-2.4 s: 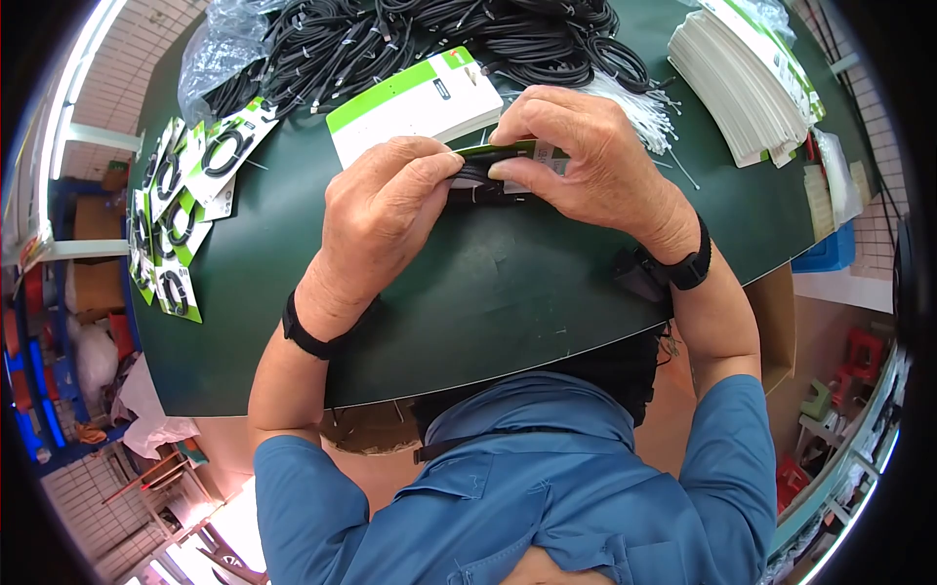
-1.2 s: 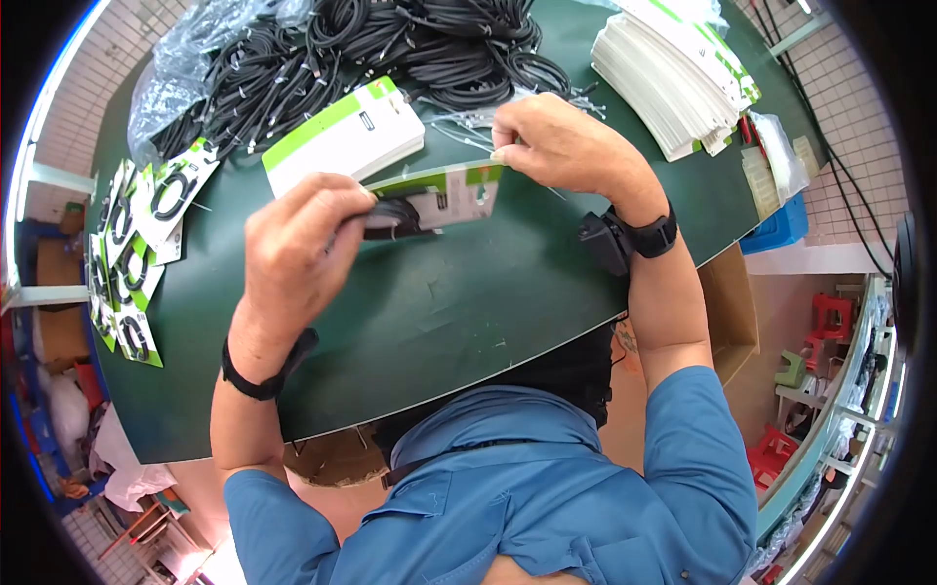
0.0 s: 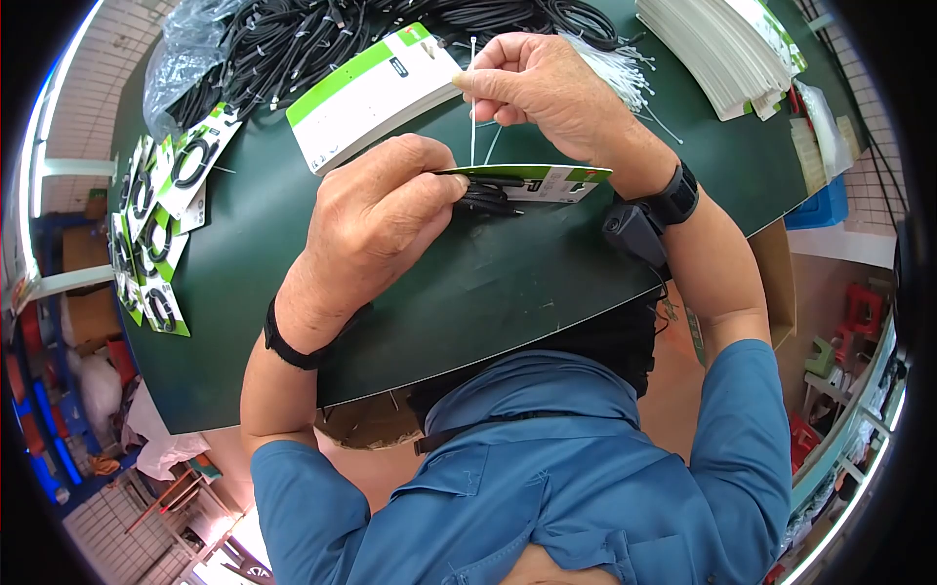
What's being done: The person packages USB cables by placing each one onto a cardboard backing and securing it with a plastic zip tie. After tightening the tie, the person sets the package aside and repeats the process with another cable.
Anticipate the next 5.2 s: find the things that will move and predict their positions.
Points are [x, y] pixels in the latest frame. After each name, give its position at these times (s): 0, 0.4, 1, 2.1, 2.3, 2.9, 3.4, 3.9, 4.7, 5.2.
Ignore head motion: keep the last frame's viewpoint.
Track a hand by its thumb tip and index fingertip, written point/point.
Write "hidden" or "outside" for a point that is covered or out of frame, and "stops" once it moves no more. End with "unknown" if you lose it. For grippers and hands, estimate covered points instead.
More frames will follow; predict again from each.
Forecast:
green and white backing card: [505, 181] [507, 183] [505, 181] [498, 184] [497, 186] [471, 209] [474, 208] [482, 213] [476, 213] [461, 206]
coiled black USB cable: [476, 195] [476, 195] [475, 196] [472, 202] [465, 206] [459, 210] [461, 207] [468, 212] [465, 216] [449, 209]
white zip tie: hidden [468, 112] [465, 152] [484, 190] [475, 173] [447, 122] [447, 122] [446, 137] [440, 129] [460, 151]
left hand: [445, 198]/[450, 186] [445, 197]/[451, 185] [443, 198]/[449, 186] [441, 192]/[447, 190] [429, 190]/[439, 185] [429, 189]/[431, 174] [429, 190]/[430, 173] [439, 195]/[446, 176] [437, 198]/[442, 181] [422, 187]/[423, 166]

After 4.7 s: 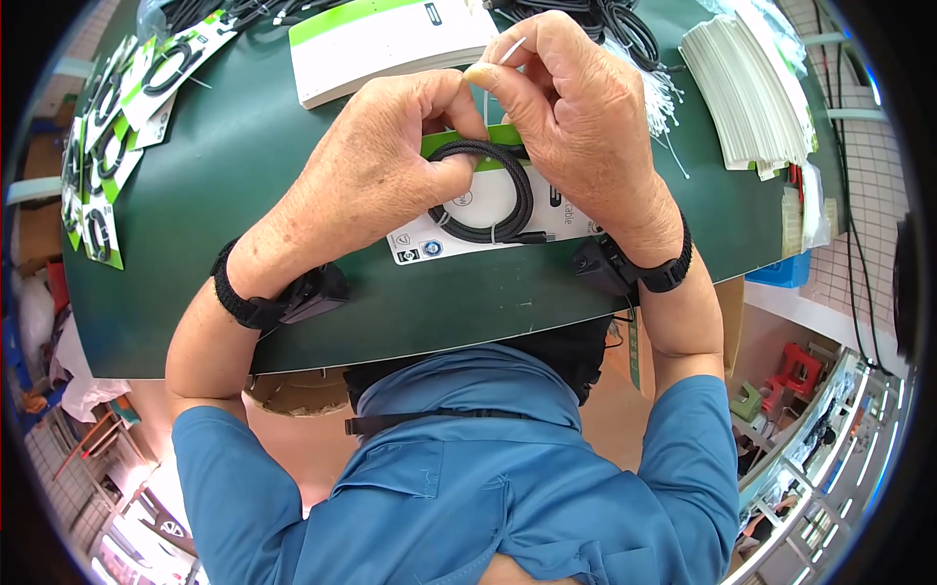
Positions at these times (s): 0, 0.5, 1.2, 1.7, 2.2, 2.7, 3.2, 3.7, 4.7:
green and white backing card: [490, 192] [477, 179] [462, 161] [448, 158] [445, 160] [447, 161] [449, 161] [444, 162] [498, 154]
coiled black USB cable: [477, 192] [463, 179] [451, 159] [442, 157] [440, 159] [442, 161] [444, 161] [439, 162] [447, 165]
white zip tie: [488, 88] [510, 118] [478, 106] [477, 115] [475, 111] [473, 109] [474, 105] [465, 110] [448, 125]
left hand: [451, 164]/[461, 147] [439, 146]/[445, 124] [415, 129]/[446, 108] [400, 127]/[436, 102] [399, 127]/[435, 102] [403, 130]/[433, 106] [404, 130]/[435, 106] [405, 131]/[432, 108] [407, 130]/[443, 100]
right hand: [485, 76]/[512, 66] [497, 129]/[473, 108] [493, 156]/[472, 125] [499, 153]/[484, 146] [479, 145]/[482, 141] [471, 143]/[482, 140] [472, 133]/[482, 132] [468, 141]/[473, 141] [507, 127]/[487, 75]

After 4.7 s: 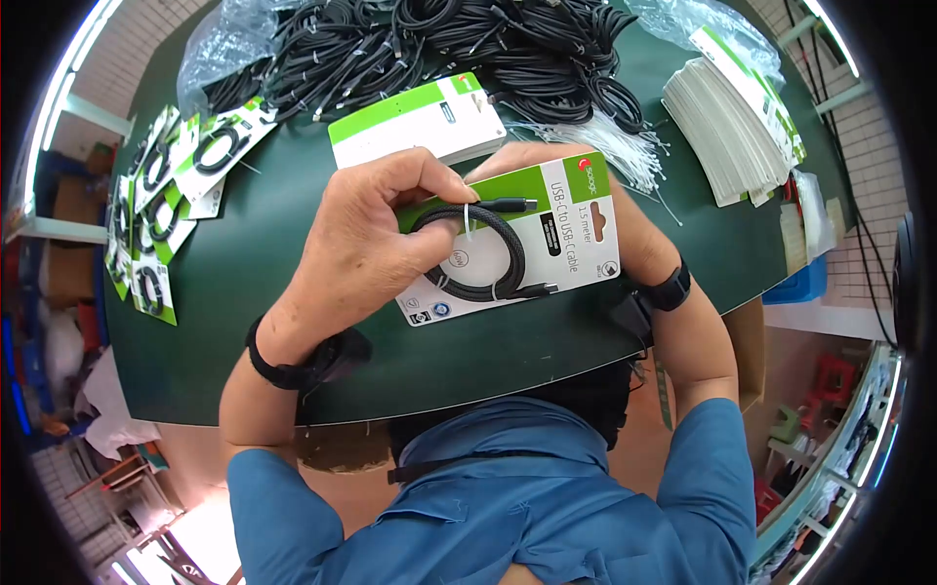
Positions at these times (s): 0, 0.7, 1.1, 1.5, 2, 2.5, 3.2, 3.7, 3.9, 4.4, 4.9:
green and white backing card: [505, 241] [515, 254] [515, 239] [524, 241] [528, 234] [529, 239] [514, 248] [525, 250] [513, 247] [518, 232] [481, 200]
coiled black USB cable: [468, 253] [476, 268] [474, 254] [477, 253] [470, 248] [476, 252] [473, 259] [482, 252] [485, 249] [493, 242] [460, 214]
white zip tie: [467, 218] [472, 230] [465, 215] [471, 214] [463, 210] [472, 213] [494, 182] [496, 202] [492, 208] [499, 192] [466, 184]
left hand: [436, 228]/[461, 204] [454, 236]/[474, 214] [449, 224]/[464, 202] [456, 225]/[467, 199] [445, 221]/[456, 198] [452, 225]/[463, 203] [438, 252]/[500, 204] [484, 278]/[512, 244] [487, 265]/[504, 245] [483, 257]/[496, 223] [466, 225]/[466, 190]
right hand: [512, 216]/[493, 174] [499, 259]/[495, 210] [515, 246]/[502, 215] [522, 235]/[505, 208] [562, 220]/[488, 163] [506, 247]/[501, 212] [504, 178]/[514, 170] [511, 180]/[506, 174] [504, 182]/[499, 179] [518, 166]/[511, 168] [508, 200]/[509, 184]

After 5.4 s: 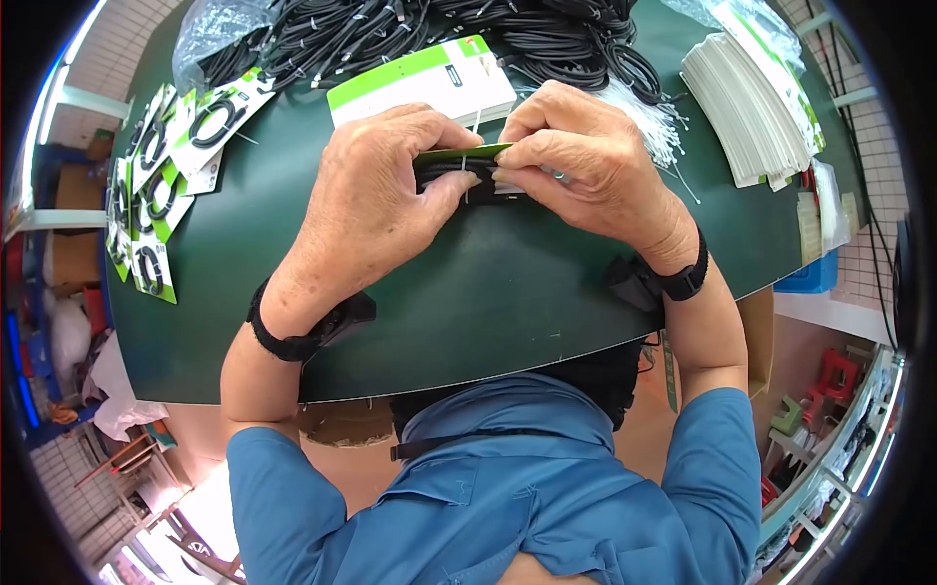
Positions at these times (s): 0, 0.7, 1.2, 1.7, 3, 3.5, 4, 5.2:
green and white backing card: [483, 155] [492, 156] [498, 124] [458, 128] [479, 155] [388, 63] [364, 53] [444, 90]
coiled black USB cable: [461, 178] hidden hidden [445, 157] [476, 159] [375, 76] [401, 72] hidden
white zip tie: [467, 152] [479, 125] [516, 81] [507, 136] hidden [441, 61] outside [462, 9]
white zip tie: hidden hidden hidden hidden hidden [560, 153] [583, 126] [609, 79]
left hand: [455, 178]/[463, 146] [453, 195]/[469, 168] [416, 160]/[419, 150] [414, 152]/[382, 43] [459, 138]/[456, 108] [325, 80]/[331, 40] [333, 83]/[343, 37] [445, 151]/[453, 97]
right hand: [511, 173]/[517, 159] [534, 172]/[532, 152] [568, 160]/[575, 142] [531, 175]/[551, 111] [519, 165]/[520, 121] [582, 150]/[590, 142] [567, 108]/[570, 107] [596, 84]/[584, 69]

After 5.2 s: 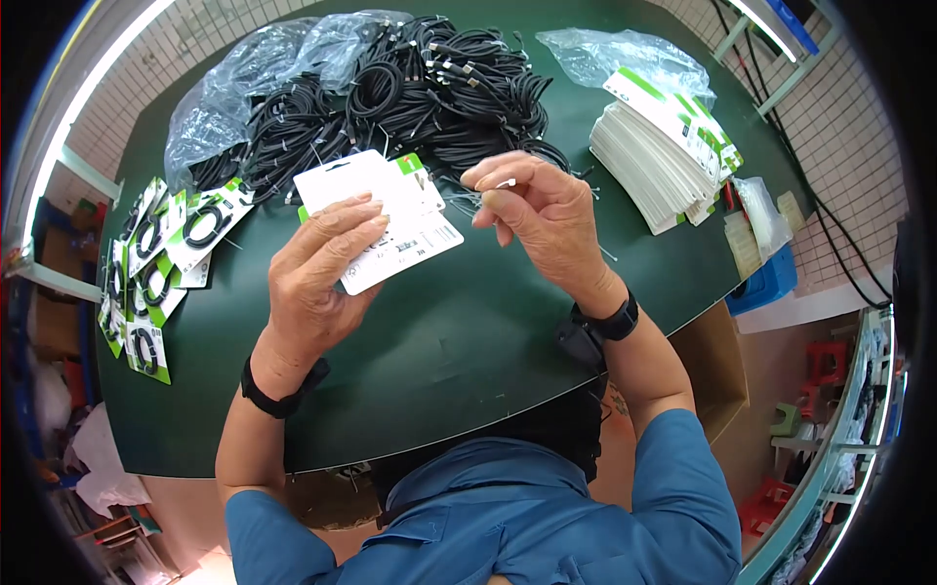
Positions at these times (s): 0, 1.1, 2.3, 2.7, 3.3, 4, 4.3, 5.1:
green and white backing card: [381, 216] [380, 227] [380, 231] [375, 241] [433, 285] [412, 291] [410, 292] [394, 262]
coiled black USB cable: hidden hidden hidden hidden [429, 313] [409, 284] [408, 285] [401, 254]
white zip tie: [388, 154] [408, 166] [415, 174] [415, 182] hidden hidden hidden hidden
white zip tie: [495, 187] [502, 269] [485, 254] [455, 274] [462, 242] [391, 264] [399, 262] [411, 272]
left hand: [386, 260]/[385, 222] [389, 264]/[382, 251] [391, 269]/[386, 261] [397, 285]/[391, 273] [424, 299]/[430, 283] [371, 229]/[396, 218] [382, 243]/[399, 226] [376, 244]/[379, 211]
right hand: [484, 194]/[477, 184] [465, 270]/[476, 253] [456, 259]/[460, 241] [437, 285]/[437, 270] [462, 265]/[454, 232] [434, 274]/[399, 274] [421, 264]/[404, 266] [424, 287]/[429, 288]

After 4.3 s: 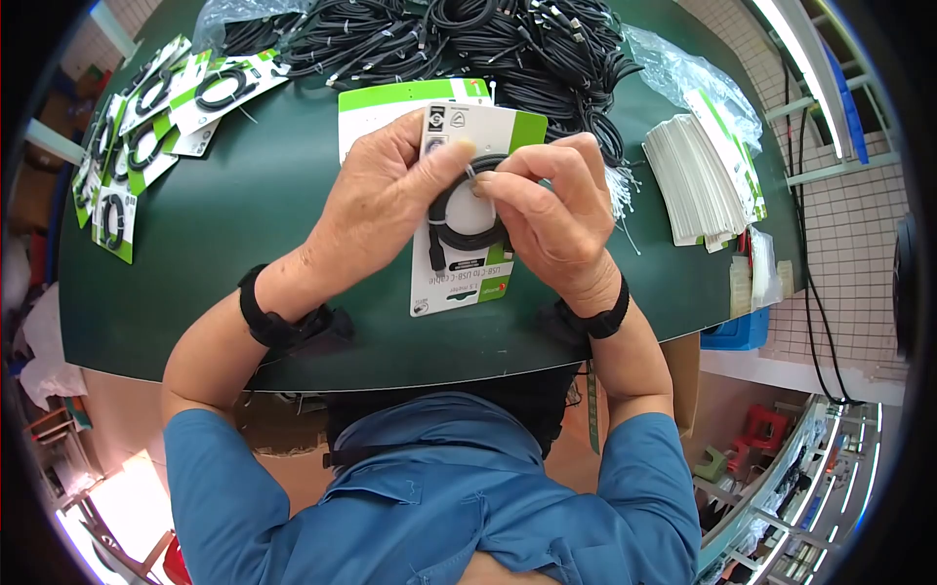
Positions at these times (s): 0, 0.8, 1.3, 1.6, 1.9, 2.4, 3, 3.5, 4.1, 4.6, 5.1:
green and white backing card: [474, 212] [471, 173] [471, 172] [473, 177] [477, 189] [481, 219] [483, 216] [480, 208] [479, 209] stops
coiled black USB cable: [474, 203] [481, 167] [481, 169] [482, 172] [482, 182] [489, 212] stops
white zip tie: [473, 175] [493, 189] [495, 206] [491, 203] [493, 207] [530, 160] [520, 202] [522, 202] [523, 205] [518, 200] [511, 204]
left hand: [467, 147]/[484, 138] [462, 145]/[469, 114] [462, 148]/[469, 114] [458, 150]/[468, 117] [463, 159]/[474, 129] [483, 186]/[492, 156] [483, 191]/[495, 152] [483, 188]/[493, 154] [481, 191]/[491, 155] stops
right hand: [490, 188]/[485, 180] [497, 212]/[513, 213] [489, 231]/[514, 234] [484, 237]/[510, 238] [491, 225]/[515, 233] [527, 159]/[538, 143] [518, 197]/[522, 188] [517, 196]/[527, 188] [515, 187]/[524, 177] [514, 182]/[520, 171] [518, 187]/[518, 172]

